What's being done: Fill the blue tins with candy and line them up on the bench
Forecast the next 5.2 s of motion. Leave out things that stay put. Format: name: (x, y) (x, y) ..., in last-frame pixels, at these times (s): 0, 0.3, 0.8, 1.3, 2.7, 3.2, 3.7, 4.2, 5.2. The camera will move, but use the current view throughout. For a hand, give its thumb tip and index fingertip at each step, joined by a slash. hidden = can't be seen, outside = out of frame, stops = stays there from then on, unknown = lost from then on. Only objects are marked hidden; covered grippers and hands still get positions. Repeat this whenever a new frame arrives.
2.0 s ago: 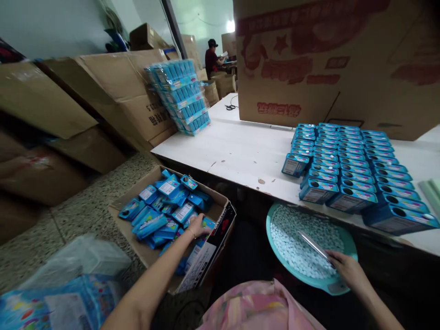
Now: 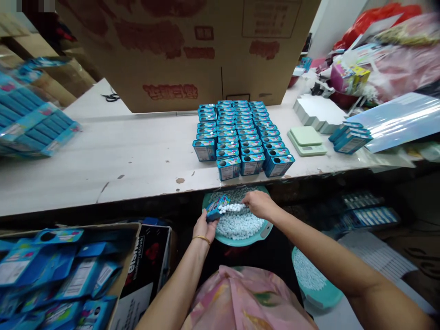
metal scoop: (235, 207) (231, 206) (235, 210) (254, 203) (234, 205) (235, 212) (235, 203) (231, 205) (231, 205)
blue candy tin: (217, 208) (218, 208) (226, 213) (213, 210) (220, 211) (206, 208) (212, 208) (218, 211) (212, 211)
left hand: (206, 209)/(208, 207) (209, 209)/(209, 208) (227, 218)/(223, 209) (212, 215)/(208, 205) (221, 216)/(219, 207) (208, 214)/(200, 207) (213, 213)/(208, 204) (217, 216)/(216, 206) (214, 216)/(210, 206)
right hand: (250, 205)/(243, 207) (242, 200)/(239, 200) (241, 201)/(240, 200) (264, 202)/(261, 205) (245, 203)/(244, 208) (239, 215)/(234, 214) (250, 202)/(241, 204) stops

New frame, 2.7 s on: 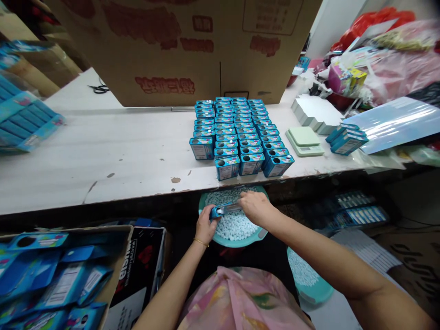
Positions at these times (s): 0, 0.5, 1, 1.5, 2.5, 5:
blue candy tin: (217, 212) (203, 210) (209, 209) (215, 212) (209, 212) (196, 159)
blue candy tin: (38, 242) (38, 242) (38, 242) (38, 242) (38, 242) (45, 261)
left hand: (218, 217)/(217, 208) (205, 215)/(197, 209) (210, 214)/(205, 205) (214, 218)/(213, 207) (211, 217)/(207, 208) (40, 273)/(30, 261)
right hand: (244, 205)/(243, 209) (236, 215)/(231, 215) (249, 204)/(240, 205) (243, 205)/(242, 208) (246, 204)/(239, 207) unknown

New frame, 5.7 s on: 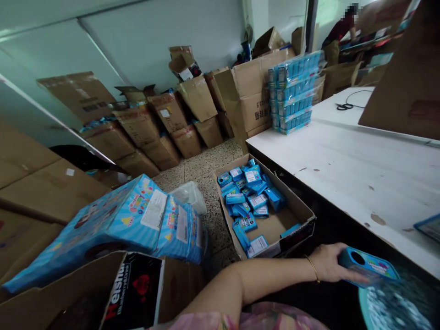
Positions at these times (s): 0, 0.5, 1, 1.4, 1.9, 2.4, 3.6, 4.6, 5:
blue candy tin: (368, 267) (422, 318) outside (422, 322) (402, 296) (394, 283) (380, 273) (413, 311) (388, 291)
left hand: (373, 286)/(359, 263) (422, 329)/(422, 309) outside outside/(429, 317) (411, 314)/(399, 290) (403, 299)/(395, 278) (396, 291)/(382, 270) (420, 322)/(429, 309) (400, 305)/(396, 285)

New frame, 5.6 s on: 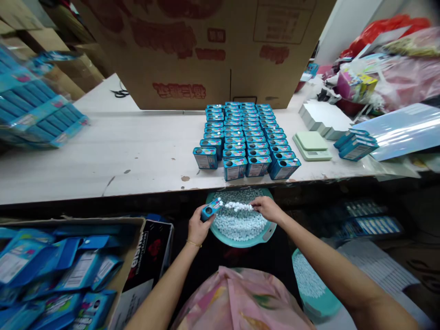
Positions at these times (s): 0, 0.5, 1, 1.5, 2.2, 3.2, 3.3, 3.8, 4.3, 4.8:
metal scoop: (240, 206) (237, 205) (256, 209) (255, 217) (240, 219) (243, 224) (242, 225) (254, 214) (233, 214) (238, 204)
blue candy tin: (211, 209) (222, 212) (215, 214) (202, 172) (208, 160) stops
blue candy tin: (21, 257) (21, 257) (21, 257) (21, 257) (21, 257) (20, 250) (13, 256) (121, 237) (180, 221) (218, 210)
left hand: (214, 215)/(209, 206) (222, 216)/(221, 206) (211, 219)/(215, 208) (207, 179)/(201, 171) (208, 169)/(197, 152) (44, 245)/outside (39, 244)/outside (122, 250)/(107, 238) unknown
right hand: (254, 207)/(247, 207) (248, 206)/(246, 209) (269, 207)/(264, 210) (270, 217)/(262, 218) (252, 218)/(245, 221) (251, 227)/(249, 226) (251, 227)/(249, 228) (263, 215)/(257, 218) (242, 215)/(235, 213) (255, 202)/(248, 205)

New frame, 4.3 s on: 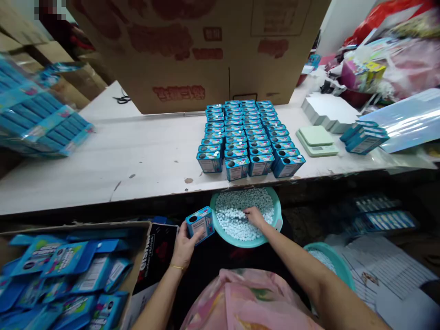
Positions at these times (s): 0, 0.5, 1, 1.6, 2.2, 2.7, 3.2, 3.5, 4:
metal scoop: (237, 214) (241, 204) (243, 203) (240, 212) (242, 202) (243, 204) (241, 215) (242, 204) (239, 205)
blue candy tin: (183, 223) (222, 211) (229, 210) (213, 208) (223, 210) (226, 209) (210, 210) (212, 208) (226, 211)
right hand: (247, 215)/(240, 213) (259, 202)/(251, 204) (252, 200)/(250, 201) (244, 216)/(240, 215) (260, 201)/(250, 203) (259, 200)/(256, 203) (243, 217)/(238, 216) (256, 206)/(249, 205) (252, 201)/(249, 204)

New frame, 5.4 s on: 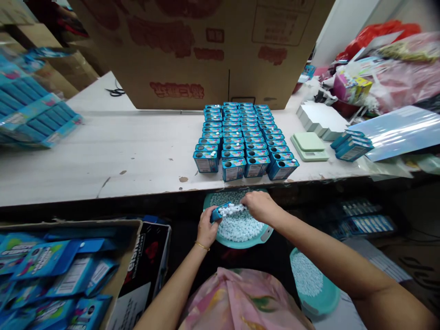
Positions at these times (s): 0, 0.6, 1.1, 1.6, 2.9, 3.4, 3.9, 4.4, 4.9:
metal scoop: (236, 208) (253, 202) (256, 210) (254, 220) (244, 222) (233, 210) (242, 211) (234, 214) (242, 204)
blue candy tin: (219, 213) (216, 214) (207, 196) (203, 169) (211, 168) stops
blue candy tin: hidden hidden hidden hidden hidden hidden (218, 234) (194, 229) (216, 211)
left hand: (219, 219)/(218, 208) (215, 221)/(212, 209) (207, 201)/(201, 191) (210, 176)/(207, 158) unknown
right hand: (251, 205)/(245, 209) (269, 202)/(262, 204) (270, 211)/(262, 210) (269, 221)/(261, 222) (256, 224)/(248, 223) (244, 221)/(237, 216) (252, 215)/(245, 214) (237, 217)/(231, 215) (257, 205)/(249, 205)

